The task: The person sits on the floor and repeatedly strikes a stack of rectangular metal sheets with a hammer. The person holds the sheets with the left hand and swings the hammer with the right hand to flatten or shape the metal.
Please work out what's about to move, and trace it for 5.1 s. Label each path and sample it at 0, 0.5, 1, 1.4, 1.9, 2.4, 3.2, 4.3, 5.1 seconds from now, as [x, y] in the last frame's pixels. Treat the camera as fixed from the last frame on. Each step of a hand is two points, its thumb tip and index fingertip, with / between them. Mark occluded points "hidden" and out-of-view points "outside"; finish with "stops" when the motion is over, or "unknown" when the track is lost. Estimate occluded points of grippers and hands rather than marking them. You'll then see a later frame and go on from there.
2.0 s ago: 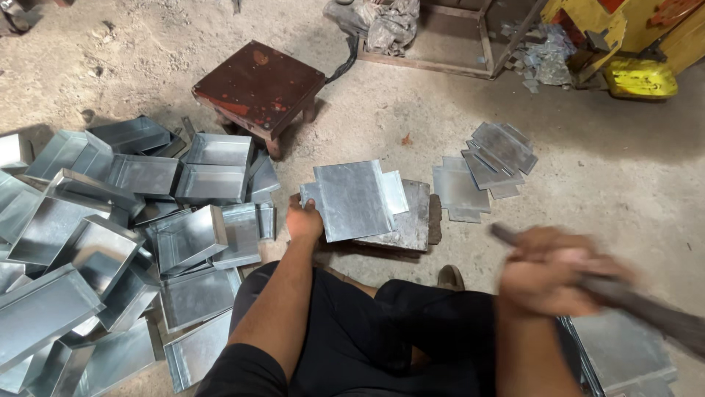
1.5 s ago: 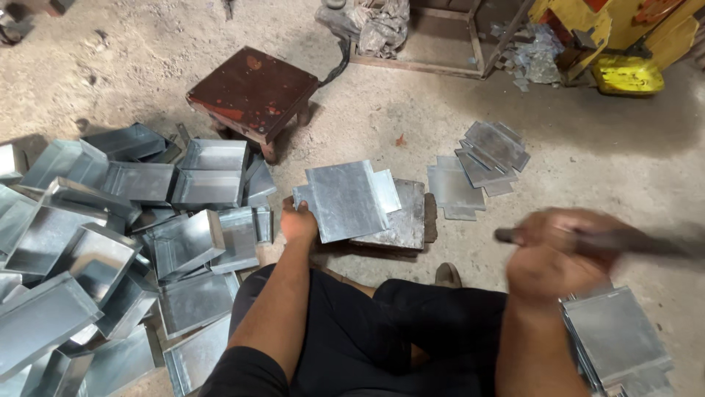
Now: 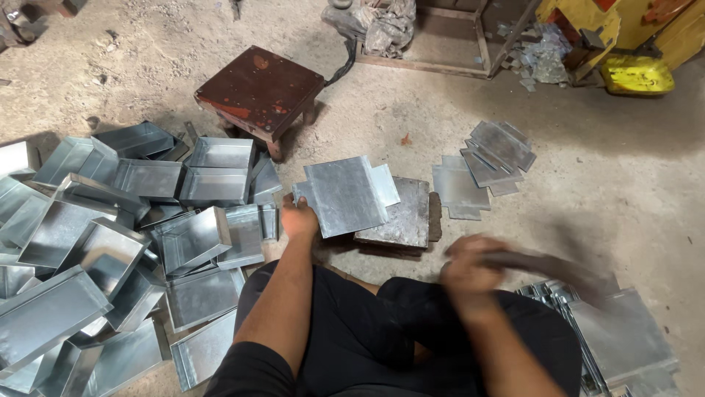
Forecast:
ball-peen hammer: [540, 266] [583, 240] [418, 230] [408, 247] [449, 243] [468, 237] [632, 267] [478, 169] [586, 225]
notched metal sheet: [346, 196] [346, 199] [344, 200] [343, 200] [362, 185] [369, 210] [364, 216] [363, 219] [362, 222]
left hand: [301, 198]/[293, 195] [300, 198]/[291, 194] [298, 200]/[291, 197] [306, 198]/[295, 197] [325, 209]/[326, 193] [312, 221]/[309, 198] [348, 226]/[306, 206] [346, 221]/[311, 196] [346, 221]/[309, 201]
right hand: [470, 241]/[479, 236] [479, 242]/[487, 242] [422, 271]/[427, 256] [413, 278]/[415, 272] [442, 248]/[439, 261] [452, 246]/[456, 257] [590, 269]/[583, 233] [458, 206]/[460, 202] [508, 215]/[526, 199]

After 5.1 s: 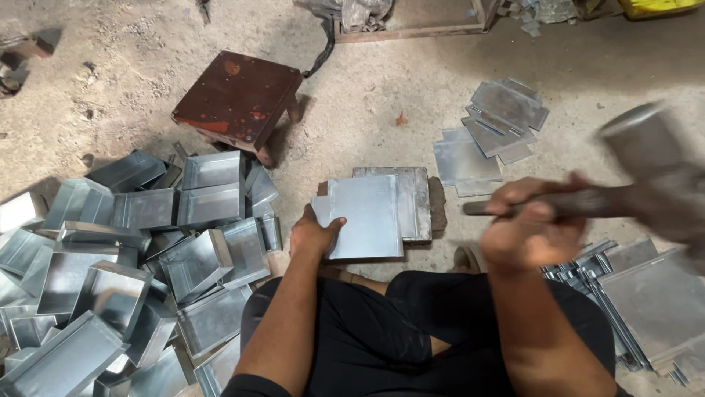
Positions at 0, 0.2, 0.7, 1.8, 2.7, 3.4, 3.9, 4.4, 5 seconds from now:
ball-peen hammer: [606, 201] [413, 193] [480, 188] [633, 174] [419, 184] [441, 160] [413, 205] [500, 191] [551, 198]
left hand: [344, 219]/[306, 203] [342, 217]/[304, 202] [342, 215]/[307, 205] [341, 212]/[306, 218] [339, 214]/[305, 220] [343, 217]/[305, 218] [342, 213]/[302, 216] [341, 213]/[302, 215] [343, 216]/[308, 216]
right hand: [510, 200]/[530, 176] [422, 200]/[431, 171] [454, 202]/[462, 186] [528, 194]/[547, 163] [427, 207]/[436, 181] [445, 197]/[454, 178] [420, 223]/[428, 204] [474, 213]/[489, 191] [493, 215]/[515, 192]

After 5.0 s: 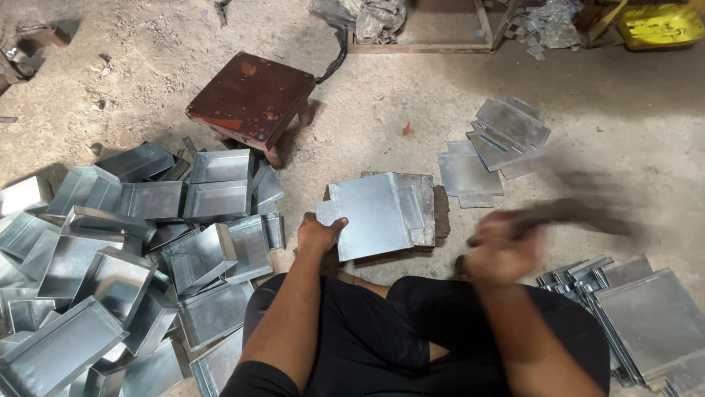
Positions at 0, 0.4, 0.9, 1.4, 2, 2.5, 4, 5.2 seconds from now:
ball-peen hammer: [551, 212] [540, 150] [443, 185] [418, 219] [413, 215] [511, 203] [439, 181] [424, 199]
notched metal sheet: [370, 216] [371, 215] [370, 215] [369, 215] [365, 211] [363, 211] [356, 206] [352, 208]
left hand: [347, 221]/[312, 219] [345, 219]/[314, 217] [344, 218]/[313, 215] [342, 216]/[309, 216] [337, 213]/[301, 215] [336, 212]/[301, 217] [331, 213]/[302, 216] [325, 211]/[294, 213]
right hand: [496, 225]/[517, 204] [508, 195]/[516, 169] [442, 208]/[449, 192] [426, 224]/[435, 210] [427, 225]/[432, 205] [480, 219]/[484, 204] [439, 212]/[449, 192] [433, 225]/[438, 204]

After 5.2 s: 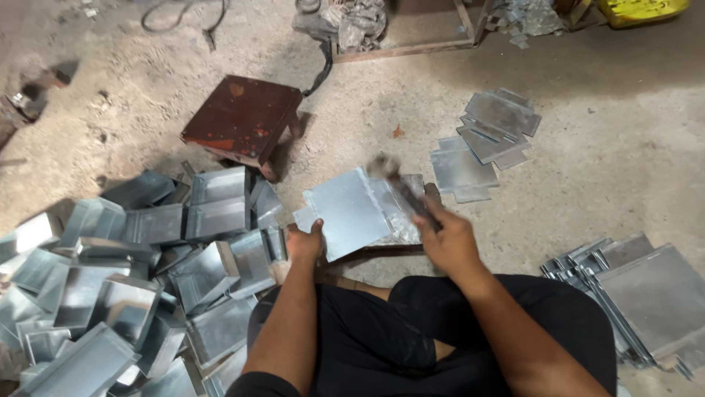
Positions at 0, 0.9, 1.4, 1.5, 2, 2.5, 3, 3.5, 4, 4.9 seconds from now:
ball-peen hammer: [408, 195] [518, 173] [517, 152] [547, 183] [489, 148] [414, 175] [400, 207] [399, 228] [404, 226] [461, 199]
notched metal sheet: [347, 213] [346, 211] [344, 207] [345, 209] [343, 206] [336, 203] [335, 205] [334, 204] [333, 202] [377, 212]
left hand: [321, 219]/[291, 224] [316, 219]/[291, 225] [315, 219]/[286, 227] [315, 219]/[287, 227] [321, 217]/[287, 226] [317, 213]/[285, 222] [314, 213]/[284, 223] [314, 213]/[284, 224] [312, 213]/[282, 222] [317, 223]/[307, 207]
right hand: [419, 219]/[422, 199] [465, 210]/[472, 185] [475, 202]/[481, 178] [468, 214]/[475, 190] [466, 198]/[467, 177] [428, 213]/[432, 193] [412, 230]/[418, 213] [414, 236]/[424, 219] [421, 240]/[424, 226] [459, 219]/[458, 226]

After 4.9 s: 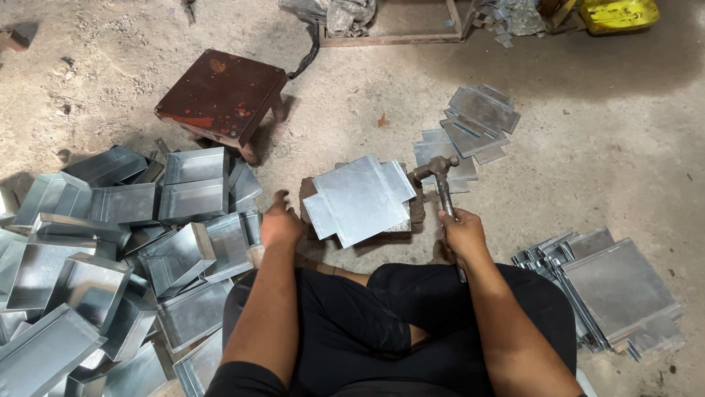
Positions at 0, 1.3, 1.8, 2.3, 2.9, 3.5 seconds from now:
ball-peen hammer: [444, 192] [402, 214] [429, 196] [409, 189] [400, 179] [396, 184]
notched metal sheet: [360, 201] [338, 198] [344, 207] [346, 208] [339, 209] [314, 202]
left hand: [299, 208]/[289, 192] [311, 210]/[284, 207] [312, 213]/[290, 207] [309, 213]/[290, 208] [301, 211]/[287, 208] [263, 200]/[257, 197]
right hand: [441, 211]/[439, 218] [412, 226]/[412, 206] [422, 213]/[427, 194] [407, 203]/[414, 183] [402, 200]/[408, 179] [398, 205]/[403, 186]

